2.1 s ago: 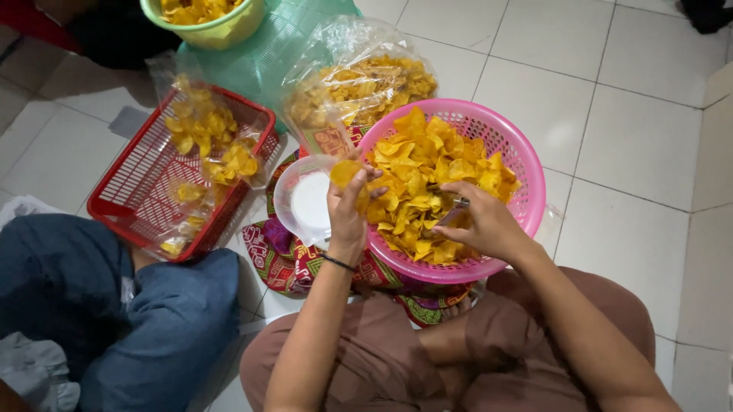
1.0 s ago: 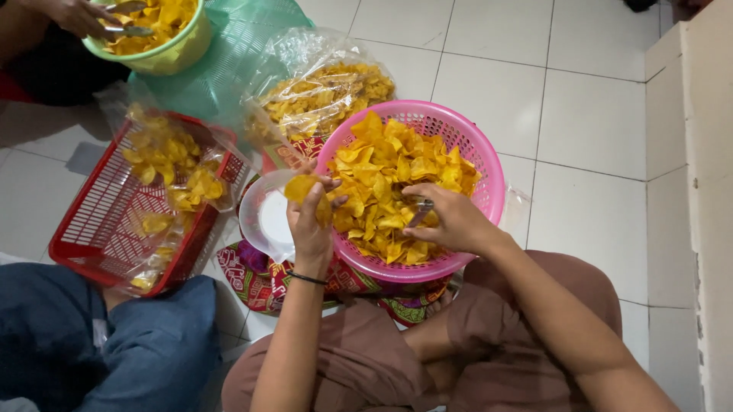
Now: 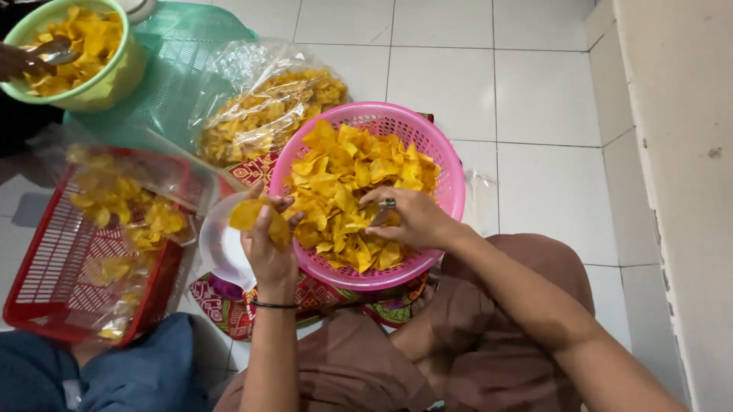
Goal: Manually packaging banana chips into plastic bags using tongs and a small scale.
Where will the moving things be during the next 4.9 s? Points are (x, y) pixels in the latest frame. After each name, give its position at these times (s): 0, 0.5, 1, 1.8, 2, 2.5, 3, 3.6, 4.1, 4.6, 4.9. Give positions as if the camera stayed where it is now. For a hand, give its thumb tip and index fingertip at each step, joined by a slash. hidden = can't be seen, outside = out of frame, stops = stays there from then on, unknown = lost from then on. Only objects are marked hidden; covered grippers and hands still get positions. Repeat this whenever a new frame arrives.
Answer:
metal tongs: (383, 212) (389, 222) (390, 228) (398, 201) (405, 184) (435, 150) (419, 165) (466, 134) (434, 164) (450, 142) (448, 141)
small clear plastic bag of banana chips: (249, 212) (250, 213) (250, 215) (248, 214) (250, 215) (253, 213) (256, 213) (263, 212) (303, 184) (309, 186) (313, 186)
left hand: (264, 208)/(253, 183) (265, 209)/(256, 184) (264, 208)/(255, 183) (262, 209)/(255, 185) (262, 209)/(255, 184) (268, 207)/(259, 183) (271, 208)/(261, 182) (275, 208)/(265, 182) (311, 210)/(293, 187) (317, 213)/(296, 188) (320, 212)/(298, 187)
right hand: (371, 234)/(369, 203) (385, 249)/(371, 201) (393, 251)/(373, 205) (386, 218)/(380, 191) (386, 207)/(385, 176) (410, 174)/(433, 119) (398, 184)/(401, 160) (438, 155)/(449, 120) (416, 193)/(413, 152) (418, 160)/(422, 139) (420, 162)/(428, 133)

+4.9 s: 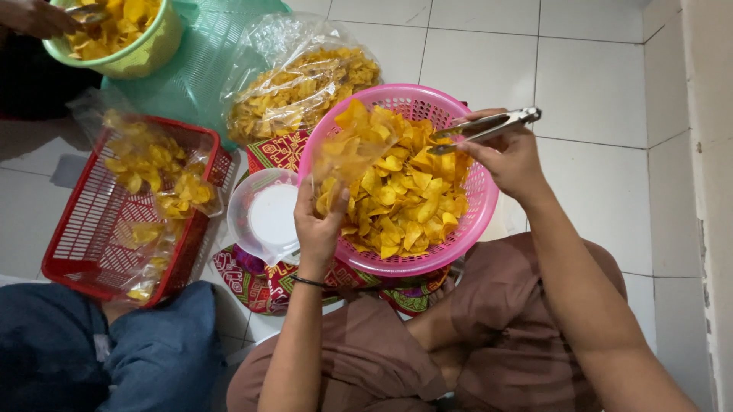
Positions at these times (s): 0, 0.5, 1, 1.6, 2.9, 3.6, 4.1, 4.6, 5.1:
metal tongs: (487, 128) (493, 128) (603, 105) (599, 123) (568, 115) (487, 143) (480, 140) (511, 127) (472, 139)
small clear plastic bag of banana chips: (344, 166) (356, 168) (393, 186) (397, 187) (350, 163) (300, 174) (285, 171) stops
left hand: (349, 192)/(329, 166) (351, 193)/(335, 172) (374, 214)/(365, 173) (372, 212)/(345, 168) (362, 197)/(352, 170) (323, 189)/(330, 159) (305, 188)/(312, 157) stops
right hand: (455, 148)/(466, 119) (456, 144)/(469, 122) (603, 115)/(603, 91) (574, 129)/(587, 108) (541, 124)/(560, 93) (455, 170)/(476, 123) (452, 163)/(467, 129) (478, 148)/(495, 105) (454, 155)/(469, 128)

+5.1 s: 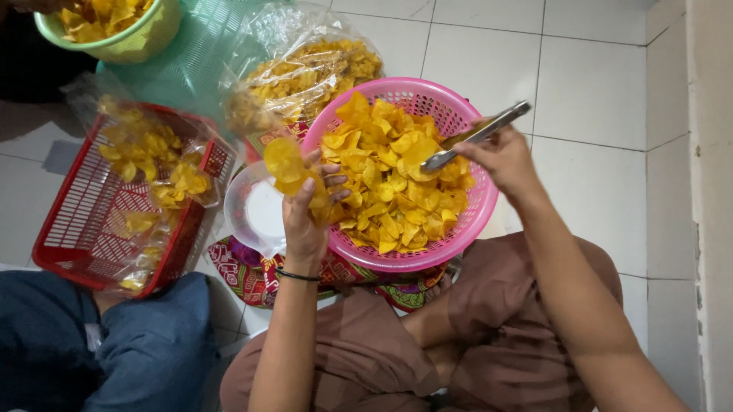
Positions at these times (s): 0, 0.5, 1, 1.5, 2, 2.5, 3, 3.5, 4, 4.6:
metal tongs: (476, 135) (500, 142) (520, 123) (467, 145) (484, 177) (532, 121) (556, 110) (554, 114) (544, 119) (556, 123)
small clear plastic bag of banana chips: (286, 161) (287, 162) (290, 163) (287, 164) (285, 164) (327, 155) (374, 168) (384, 176) (384, 176) (404, 182)
left hand: (307, 180)/(314, 149) (309, 181)/(316, 150) (312, 181)/(318, 150) (310, 180)/(315, 150) (307, 180)/(311, 149) (339, 187)/(320, 161) (364, 196)/(330, 155) (374, 202)/(343, 162) (371, 200)/(342, 164) (403, 209)/(372, 169)
right hand: (457, 151)/(473, 124) (473, 169)/(479, 130) (492, 142)/(500, 122) (442, 169)/(446, 138) (462, 207)/(450, 159) (508, 126)/(513, 116) (566, 108)/(556, 104) (542, 110)/(548, 108) (526, 120)/(534, 116) (533, 122)/(547, 104)

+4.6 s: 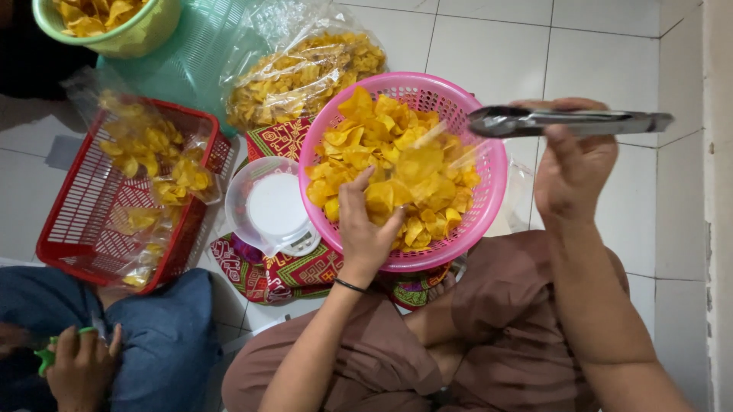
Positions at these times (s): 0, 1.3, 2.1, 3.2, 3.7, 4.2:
metal tongs: (567, 121) (553, 108) (524, 114) (510, 118) (504, 123) (449, 160)
small clear plastic bag of banana chips: (407, 179) (236, 165) (273, 196) stops
left hand: (405, 207)/(375, 166) (256, 184)/(233, 170) (279, 262)/(271, 265) (332, 262)/(299, 245) (351, 267)/(317, 258) (349, 267)/(300, 242)
right hand: (543, 120)/(557, 101) (541, 112)/(547, 96) (523, 113)/(529, 101) (509, 119)/(519, 104) (482, 136)/(500, 112) (432, 180)/(443, 141)

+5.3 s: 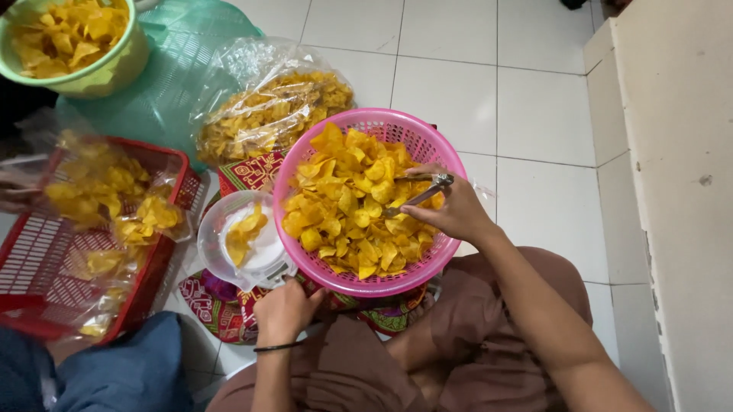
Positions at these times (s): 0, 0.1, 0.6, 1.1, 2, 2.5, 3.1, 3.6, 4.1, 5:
metal tongs: (420, 192) (422, 193) (420, 189) (449, 158) (439, 172) (420, 171) (459, 153) (519, 153) (489, 179) (457, 161)
small clear plastic bag of banana chips: (245, 230) (245, 230) (245, 230) (246, 217) (214, 210) (252, 212) (336, 204) (359, 215) (364, 215) (247, 223)
left hand: (324, 289)/(287, 297) (323, 289)/(291, 298) (330, 290)/(288, 284) (261, 233)/(214, 203) (250, 221)/(231, 211) (290, 226)/(254, 211) (363, 245)/(324, 215) (371, 242)/(325, 211) (367, 241)/(325, 214) (279, 232)/(265, 212)
right hand: (404, 213)/(408, 176) (405, 212)/(408, 174) (401, 211)/(408, 173) (427, 173)/(443, 139) (409, 184)/(421, 162) (390, 179)/(399, 165) (456, 154)/(455, 152) (531, 155)/(529, 142) (465, 181)/(482, 165) (432, 181)/(449, 141)

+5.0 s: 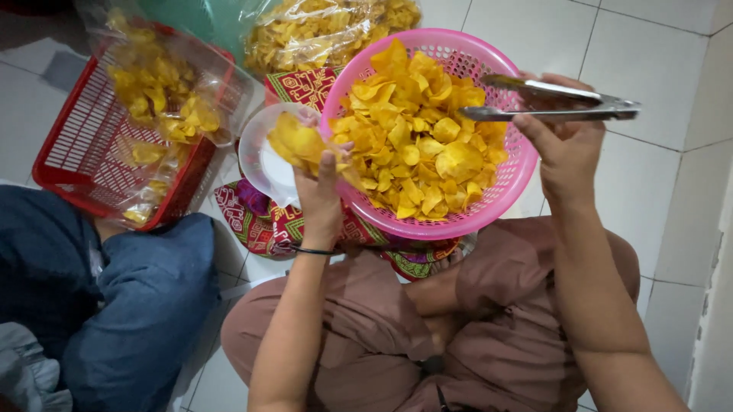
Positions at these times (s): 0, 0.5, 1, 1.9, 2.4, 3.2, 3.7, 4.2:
metal tongs: (552, 105) (509, 115) (547, 106) (564, 101) (504, 126) (612, 122) (623, 171) (598, 150)
small clear plastic bag of banana chips: (295, 140) (313, 133) (359, 139) (391, 144) (374, 146) (405, 155) (417, 151) (423, 155)
left hand: (330, 153)/(315, 131) (306, 153)/(320, 121) (376, 165)/(354, 139) (397, 180)/(383, 145) (388, 169)/(375, 143) (408, 191)/(391, 151) (410, 191)/(392, 152) (411, 195)/(399, 159)
right hand: (513, 125)/(549, 78) (476, 132)/(496, 104) (516, 113)/(533, 96) (541, 115)/(549, 87) (462, 145)/(487, 100) (571, 132)/(616, 106) (587, 174)/(644, 150) (544, 180)/(597, 121)

